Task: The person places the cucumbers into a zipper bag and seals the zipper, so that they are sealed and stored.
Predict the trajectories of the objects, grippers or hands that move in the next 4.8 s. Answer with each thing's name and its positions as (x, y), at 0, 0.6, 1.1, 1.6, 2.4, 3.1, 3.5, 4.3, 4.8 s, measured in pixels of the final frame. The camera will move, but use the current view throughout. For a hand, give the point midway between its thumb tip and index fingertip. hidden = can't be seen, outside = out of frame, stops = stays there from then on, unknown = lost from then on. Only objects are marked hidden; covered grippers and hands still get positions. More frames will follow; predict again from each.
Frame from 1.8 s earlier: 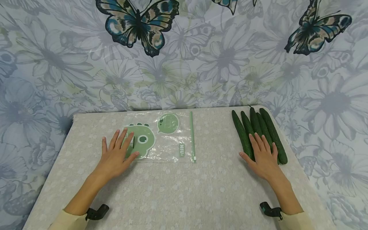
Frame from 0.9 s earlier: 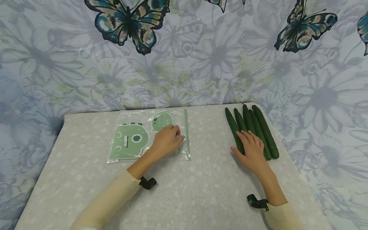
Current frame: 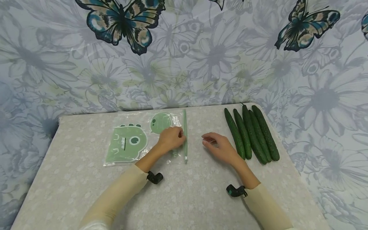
left hand: (177, 138) (179, 139) (170, 133) (166, 127) (163, 137) (166, 131) (171, 133) (167, 132) (166, 133)
right hand: (198, 139) (182, 132) (180, 135) (181, 135) (180, 137) (180, 137) (181, 136) (236, 147) (238, 150)

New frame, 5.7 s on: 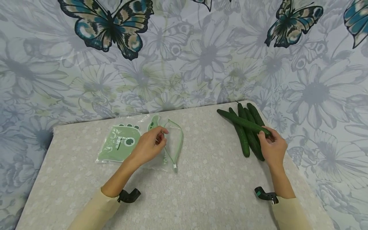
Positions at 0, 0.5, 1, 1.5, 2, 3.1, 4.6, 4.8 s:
dark green cucumber: (244, 123) (236, 122) (219, 132) (201, 141) (187, 143) (156, 144) (157, 148) (154, 153)
right hand: (256, 129) (253, 127) (239, 132) (220, 137) (205, 139) (172, 139) (168, 145) (164, 149)

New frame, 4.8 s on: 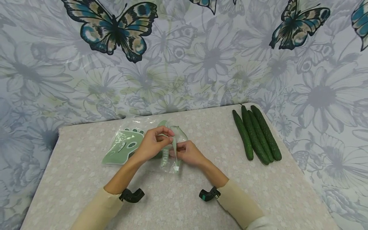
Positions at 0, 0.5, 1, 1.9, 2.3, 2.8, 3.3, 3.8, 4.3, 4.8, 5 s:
dark green cucumber: (157, 155) (157, 164) (157, 164) (157, 164) (157, 164) (157, 164) (157, 164) (157, 164) (157, 164) hidden hidden
dark green cucumber: (244, 134) (244, 134) (245, 134) (251, 129) (252, 126) (238, 130) (223, 138) (207, 145) (188, 147) (178, 149) (173, 150)
right hand: (167, 151) (194, 146) (243, 149) (255, 141) (264, 136) (256, 137) (243, 140) (225, 143) (207, 145) (191, 147) (185, 147)

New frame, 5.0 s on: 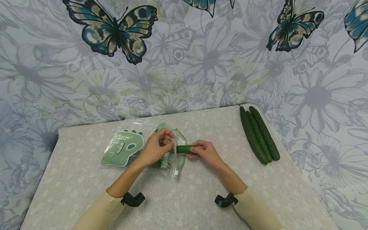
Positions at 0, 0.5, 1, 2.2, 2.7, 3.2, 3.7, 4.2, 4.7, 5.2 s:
dark green cucumber: (173, 149) (163, 155) (161, 158) hidden hidden hidden hidden hidden hidden hidden
long dark green cucumber with stem: (251, 136) (251, 136) (251, 136) (251, 136) (251, 136) (252, 136) (259, 132) (261, 129) (252, 133) (241, 141)
right hand: (185, 148) (176, 154) (176, 154) (203, 150) (247, 150) (256, 154) (264, 143) (274, 140) (270, 143) (264, 145)

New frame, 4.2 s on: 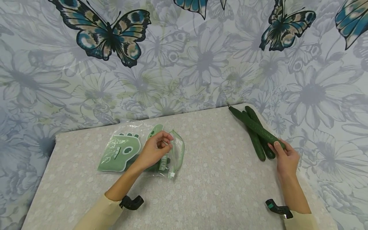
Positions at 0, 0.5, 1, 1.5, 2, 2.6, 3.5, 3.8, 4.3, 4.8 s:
long dark green cucumber with stem: (256, 128) (247, 132) (236, 140) (219, 146) (195, 148) (176, 146) (159, 156) stops
right hand: (270, 139) (267, 141) (261, 143) (243, 143) (218, 142) (194, 141) (176, 147) (175, 147) (169, 148) (176, 150)

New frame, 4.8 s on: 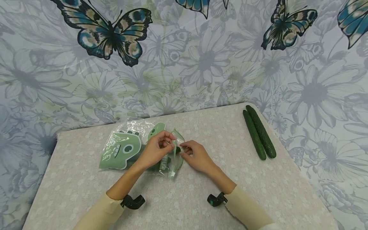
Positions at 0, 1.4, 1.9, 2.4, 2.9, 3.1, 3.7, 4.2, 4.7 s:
dark green cucumber: (254, 135) (255, 134) (260, 131) (255, 130) (239, 134) (230, 137) (203, 138) (182, 139) (176, 138)
left hand: (170, 142) (163, 135) (162, 134) (172, 129) stops
right hand: (177, 149) (257, 151) (265, 142) (270, 139) (257, 140) (249, 140) (221, 137) (198, 137) (185, 137)

